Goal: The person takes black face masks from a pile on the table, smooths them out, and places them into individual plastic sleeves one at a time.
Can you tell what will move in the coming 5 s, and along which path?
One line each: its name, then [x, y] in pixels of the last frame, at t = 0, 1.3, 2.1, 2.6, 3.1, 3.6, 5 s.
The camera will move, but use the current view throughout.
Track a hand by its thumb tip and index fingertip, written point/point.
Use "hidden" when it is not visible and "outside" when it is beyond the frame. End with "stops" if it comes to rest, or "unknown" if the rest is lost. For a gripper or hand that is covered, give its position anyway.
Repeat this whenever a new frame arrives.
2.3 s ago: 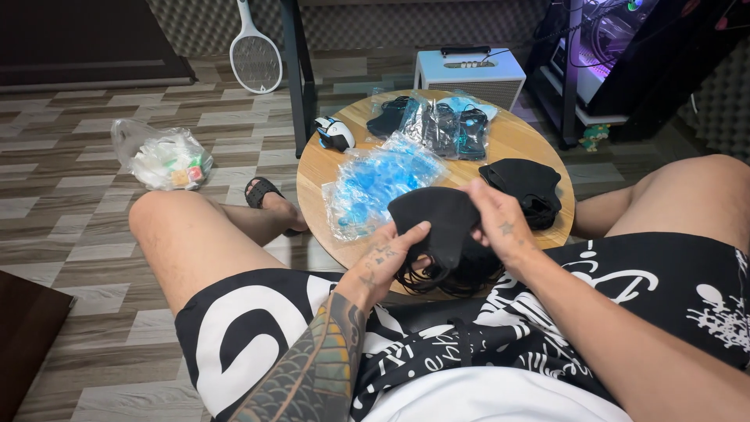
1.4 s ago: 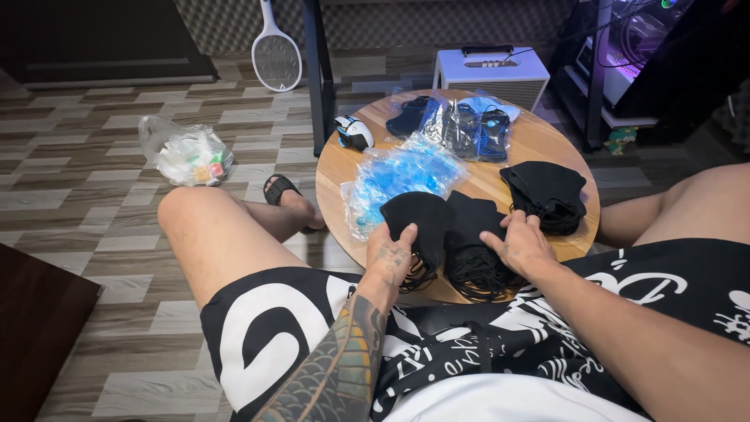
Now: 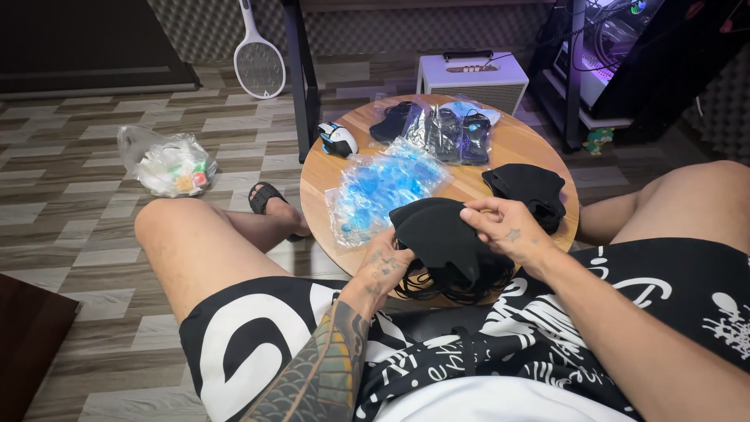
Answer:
stack of black face masks: [424, 232] [444, 237] [441, 231] [402, 219] [406, 225] [399, 220] [437, 223]
left hand: [427, 234]/[422, 229] [403, 195]/[412, 192] [434, 218]/[431, 219] [393, 211]/[389, 212] [399, 214]/[395, 215] [392, 212]/[385, 215] [425, 211]/[423, 207]
right hand: [465, 213]/[463, 207] [459, 203]/[449, 201] [464, 190]/[452, 189] [477, 239]/[490, 222] [480, 242]/[495, 224] [488, 216]/[507, 203] [467, 190]/[456, 186]

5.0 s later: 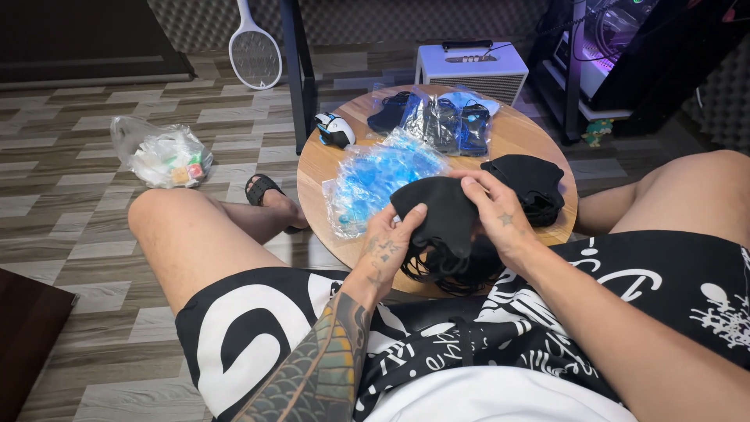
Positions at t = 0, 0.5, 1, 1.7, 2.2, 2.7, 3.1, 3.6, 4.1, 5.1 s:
stack of black face masks: [436, 215] [448, 224] [448, 219] [397, 217] [395, 221] [394, 213] [417, 222] [426, 219] [446, 220] [444, 199]
black face mask: hidden hidden hidden [459, 234] [462, 232] [461, 195] [431, 216] hidden hidden hidden
left hand: [424, 202]/[422, 198] [406, 172]/[417, 168] [450, 198]/[436, 206] [394, 206]/[384, 215] [393, 209]/[380, 214] [399, 202]/[389, 213] [424, 200]/[421, 211] [419, 196]/[420, 203] [404, 170]/[414, 163] [423, 172]/[414, 172]
right hand: [466, 181]/[455, 177] [462, 185]/[461, 184] [471, 179]/[462, 177] [475, 235]/[483, 207] [481, 220]/[490, 210] [486, 173]/[485, 167] [452, 199]/[456, 188] [450, 188]/[449, 189] [456, 184]/[453, 182] [453, 182]/[449, 188]

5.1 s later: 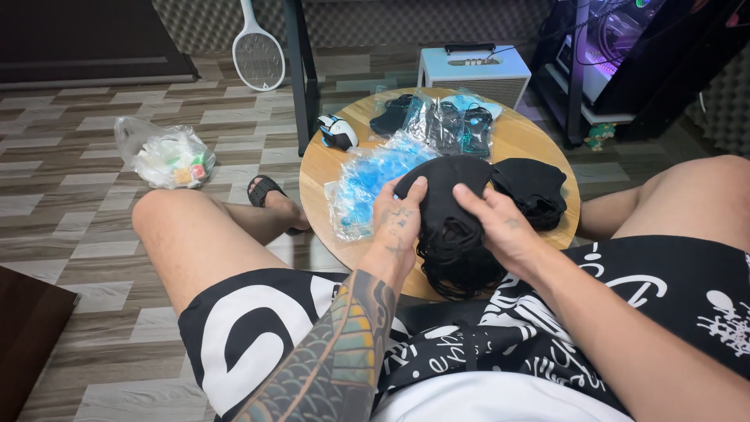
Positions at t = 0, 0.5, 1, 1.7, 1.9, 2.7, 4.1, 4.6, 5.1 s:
stack of black face masks: [446, 199] [497, 197] [498, 203] [485, 192] [465, 192] [451, 219] [505, 132] [475, 181] [444, 236]
clear plastic sleeve: hidden hidden [378, 196] [385, 181] [382, 178] [387, 225] [423, 196] [422, 224] [421, 232]
left hand: [426, 173]/[416, 172] [365, 220]/[356, 213] [368, 200]/[358, 192] [364, 159]/[351, 153] [370, 150]/[350, 148] [384, 190]/[393, 157] [436, 186]/[442, 143] [444, 200]/[461, 168] [460, 198]/[486, 155]
right hand: [455, 183]/[451, 188] [500, 179]/[534, 189] [500, 185]/[528, 194] [491, 183]/[491, 192] [475, 179]/[461, 189] [460, 205]/[452, 203] [512, 132]/[503, 111] [469, 187]/[484, 195] [452, 209]/[481, 227]

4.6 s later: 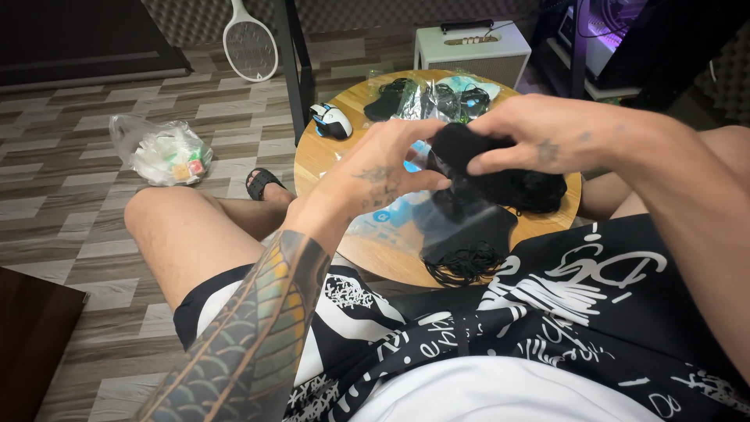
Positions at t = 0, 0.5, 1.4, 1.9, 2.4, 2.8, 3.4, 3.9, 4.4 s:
stack of black face masks: [475, 162] [444, 220] [451, 178] [400, 151] [460, 159] [452, 170] outside hidden hidden
clear plastic sleeve: [422, 209] [421, 217] [445, 164] [403, 142] [454, 151] [447, 163] [749, 51] hidden hidden
left hand: [443, 183]/[460, 149] [459, 180]/[485, 134] [430, 159]/[432, 149] [386, 137]/[381, 125] [432, 152]/[408, 154] [417, 138]/[393, 133] [358, 155]/[354, 153] [337, 170]/[339, 168] [337, 174]/[340, 171]
right hand: [469, 169]/[485, 176] [452, 192]/[482, 210] [479, 149]/[445, 163] [518, 142]/[489, 154] [500, 168]/[486, 162] [510, 155]/[493, 151] [600, 135]/[588, 131] [698, 152]/[682, 143] outside/[742, 137]

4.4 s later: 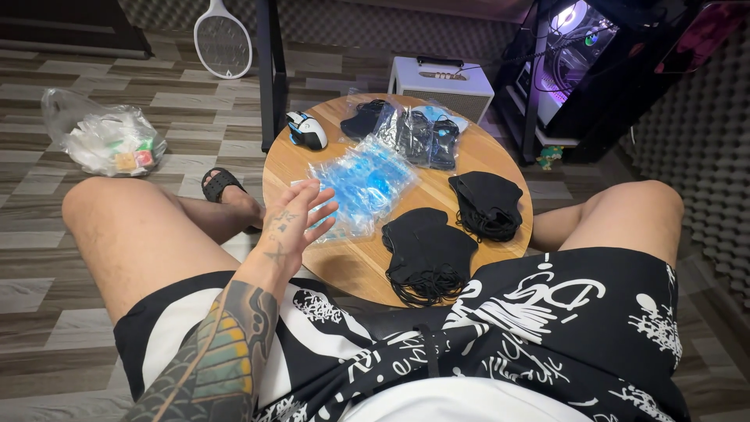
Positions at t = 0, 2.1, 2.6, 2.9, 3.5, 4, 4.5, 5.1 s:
bunch of clear plastic sleeves with blue print: hidden hidden hidden hidden [456, 122] [350, 170] [327, 199] [326, 196]
left hand: [317, 187]/[317, 184] [322, 203]/[319, 200] [332, 195]/[328, 193] [407, 147]/[404, 145] [479, 123]/[447, 145] [329, 176]/[315, 179] [293, 186]/[262, 190] [378, 265]/[400, 238]

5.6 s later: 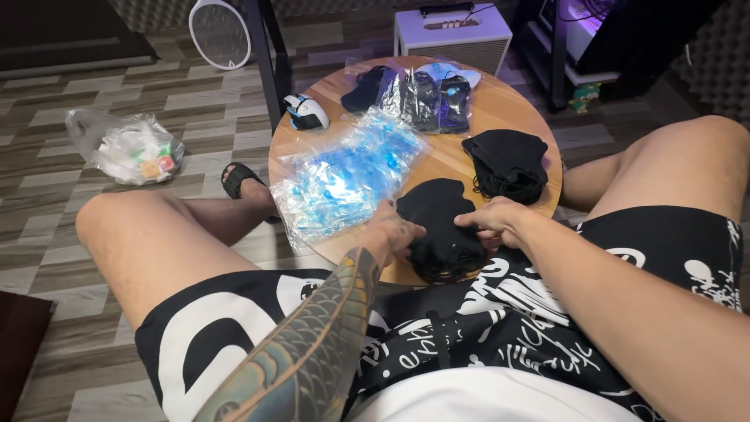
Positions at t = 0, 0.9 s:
thick bundle of black face masks: [439, 227] [451, 206]
left hand: [425, 229]/[393, 204] [437, 220]/[422, 176]
right hand: [457, 222]/[478, 216] [450, 210]/[473, 189]

